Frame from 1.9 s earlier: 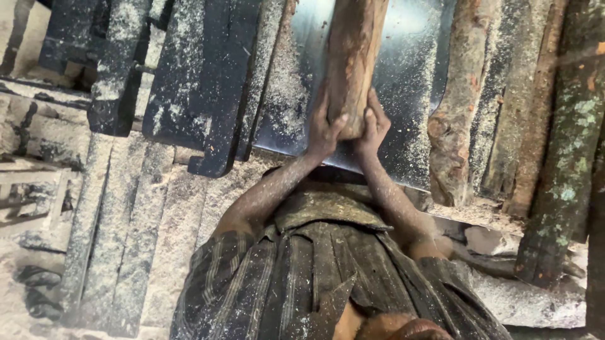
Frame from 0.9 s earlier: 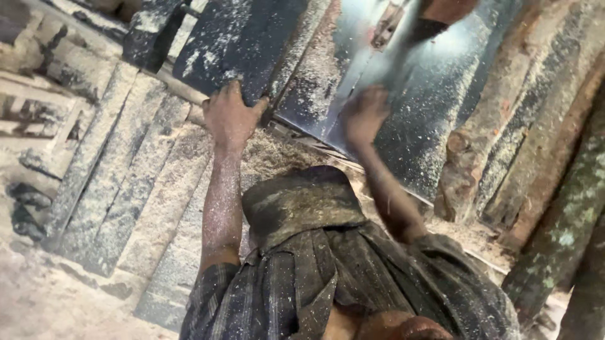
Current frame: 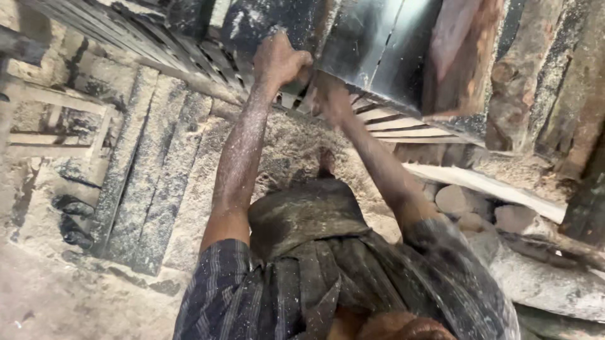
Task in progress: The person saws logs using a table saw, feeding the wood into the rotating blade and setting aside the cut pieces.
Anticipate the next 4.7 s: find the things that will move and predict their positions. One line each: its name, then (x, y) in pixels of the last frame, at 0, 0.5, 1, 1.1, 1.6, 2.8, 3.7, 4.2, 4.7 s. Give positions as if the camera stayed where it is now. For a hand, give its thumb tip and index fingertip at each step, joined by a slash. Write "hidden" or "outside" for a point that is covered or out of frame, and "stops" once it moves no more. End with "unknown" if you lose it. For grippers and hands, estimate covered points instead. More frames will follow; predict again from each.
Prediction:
thick brown log with orange patches: (461, 57) (461, 57) (461, 57) (461, 57) (461, 57) (366, 148) (368, 101) (391, 45) (396, 10)
dark wooden guide board: (320, 28) (302, 107) (349, 128) (339, 146) (356, 50) (354, 18) stops
left hand: (309, 60)/(286, 33) (278, 203)/(264, 172) (305, 217)/(308, 193) (308, 215)/(314, 198) (330, 130)/(323, 109) (298, 208)/(310, 211) (307, 185)/(321, 183) (322, 136)/(338, 140) (319, 84)/(342, 93)
right hand: (316, 96)/(321, 78) (354, 12)/outside (334, 161)/(332, 149) (329, 185)/(337, 168) (337, 76)/(357, 50) (342, 195)/(359, 171) (366, 174)/(347, 171) (383, 120)/(370, 115) (389, 59)/(395, 46)

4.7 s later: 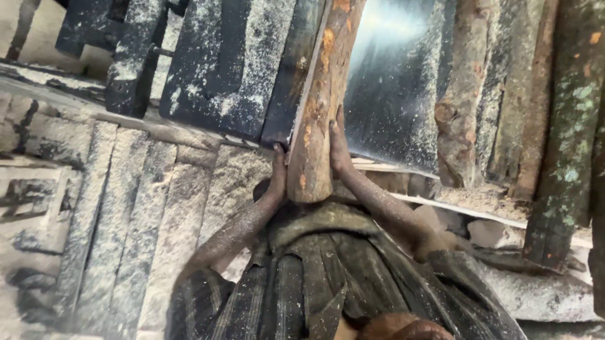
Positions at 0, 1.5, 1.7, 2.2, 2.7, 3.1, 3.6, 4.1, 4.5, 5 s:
thick brown log with orange patches: (324, 99) (341, 38) (344, 31) hidden hidden hidden hidden hidden hidden hidden
pale knobby log: (463, 94) (463, 94) (463, 94) (449, 81) (362, 148) (318, 158) (310, 134) (315, 117) (317, 94) (332, 65)
left hand: (276, 147)/(300, 148) (307, 55)/(304, 37) (315, 27)/(303, 10) (315, 114)/(300, 87) (338, 226)/(324, 180) (312, 261)/(287, 216) (308, 224)/(284, 185) (304, 207)/(285, 171) (309, 183)/(294, 143) (331, 126)/(310, 89)
right hand: (335, 121)/(340, 103) (369, 55)/(383, 46) (375, 23)/(392, 19) (424, 89)/(442, 76) (335, 167)/(364, 144) (303, 256)/(325, 212) (297, 211)/(313, 183) (304, 191)/(314, 168) (313, 160)/(322, 139) (336, 99)/(339, 87)

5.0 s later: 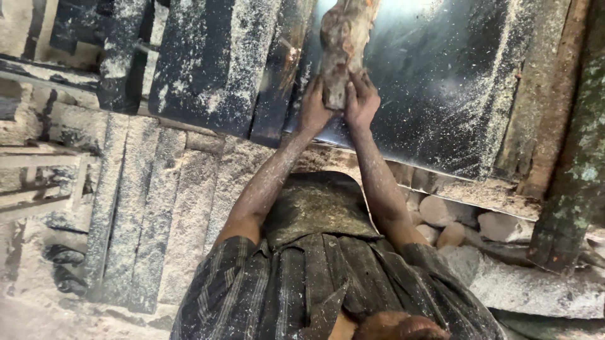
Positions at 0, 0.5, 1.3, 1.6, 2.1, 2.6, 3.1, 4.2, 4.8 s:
pale knobby log: (345, 49) (355, 27) outside (363, 42) (310, 148) (302, 120) (312, 71) hidden hidden
green lichen-covered log: (577, 151) (577, 151) (577, 151) (577, 151) (577, 151) (577, 151) (577, 151) (580, 171) (453, 67)
left hand: (343, 111)/(322, 71) (336, 117)/(310, 81) (327, 113)/(306, 83) (337, 122)/(313, 80) (286, 269)/(273, 225) (277, 241)/(267, 210) (293, 126)/(289, 104) (299, 86)/(288, 43) (394, 147)/(370, 88)
right hand: (348, 83)/(353, 70) (364, 41)/(367, 30) outside (367, 75)/(368, 61) (286, 272)/(308, 220) (288, 239)/(300, 195) (307, 135)/(318, 104) (527, 229)/(526, 222) (406, 129)/(394, 132)

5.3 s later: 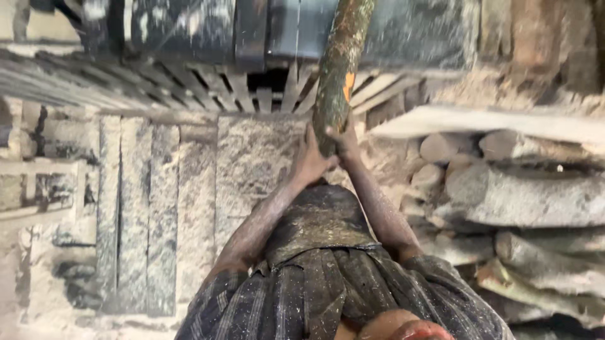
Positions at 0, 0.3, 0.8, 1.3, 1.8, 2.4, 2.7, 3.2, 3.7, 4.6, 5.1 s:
dark wooden guide board: (251, 33) (251, 33) (251, 33) (251, 33) (251, 33) (251, 33) (251, 33) (251, 33) (251, 33) (251, 33) outside
green lichen-covered log: (341, 74) (308, 139) (286, 159) (273, 147) (271, 141) (262, 77) (258, 46) outside outside outside outside
thin dark wooden strip: (134, 7) (134, 7) (134, 7) (134, 7) (134, 7) (134, 7) (134, 7) (134, 7) (134, 7) outside (238, 30)
left hand: (336, 161)/(304, 120) (312, 246)/(314, 220) (301, 276)/(294, 239) (296, 260)/(290, 224) (296, 262)/(289, 224) (293, 211)/(287, 177) (292, 181)/(289, 158) (294, 125)/(285, 110) (299, 81)/(292, 77) outside (247, 120)/(240, 103)
right hand: (327, 128)/(345, 105) (302, 220)/(327, 181) (285, 252)/(317, 208) (278, 237)/(309, 194) (278, 238)/(308, 194) (278, 188)/(302, 148) (276, 159)/(299, 118) (274, 101)/(297, 59) (295, 59)/(314, 27) outside (270, 61)/(257, 66)

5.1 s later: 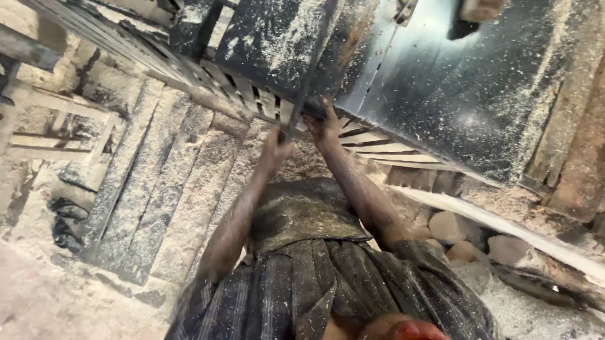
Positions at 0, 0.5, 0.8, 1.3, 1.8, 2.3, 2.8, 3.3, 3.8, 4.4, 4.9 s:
dark wooden guide board: (348, 52) (342, 86) stops
green lichen-covered log: (482, 9) (474, 78) (463, 98) (376, 170) (333, 213) (336, 194) (354, 178) (369, 133) (383, 104) (389, 84) (412, 42)
thin dark wooden strip: (312, 68) (298, 62) (318, 88) stops
left hand: (290, 148)/(288, 129) (259, 124)/(266, 122) (287, 84)/(276, 84) (332, 237)/(339, 236) (290, 330)/(294, 278) (298, 310)/(297, 262) (315, 290)/(315, 242) (336, 235)/(322, 183) (356, 175)/(347, 139) (376, 115)/(372, 83) (378, 111)/(372, 87)
right hand: (329, 103)/(315, 101) (451, 107)/(498, 93) (431, 137)/(458, 120) (335, 225)/(376, 204) (289, 290)/(335, 257) (297, 270)/(339, 236) (316, 253)/(353, 218) (335, 199)/(370, 168) (360, 151)/(396, 122) (404, 73)/(421, 62) (417, 80)/(421, 68)

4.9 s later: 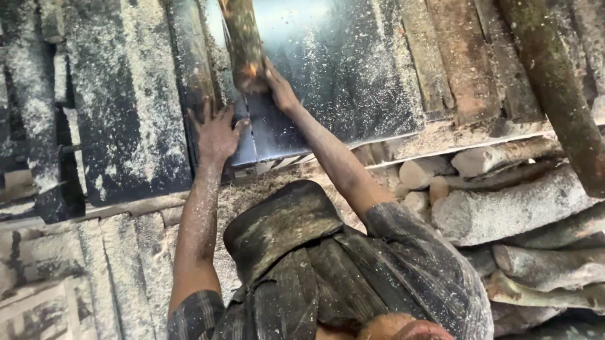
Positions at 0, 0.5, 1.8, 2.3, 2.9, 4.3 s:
green lichen-covered log: (244, 42) hidden (246, 224) (229, 205) (205, 160) (194, 69)
left hand: (249, 120)/(234, 101) (252, 161)/(222, 140) outside/(249, 320) (257, 335)/(227, 289) (238, 282)/(210, 239) (183, 115)/(169, 108)
right hand: (268, 72)/(268, 58) (326, 101)/(329, 85) (245, 324)/(265, 266) (228, 286)/(250, 229) (205, 233)/(223, 184) (397, 195)/(390, 187)

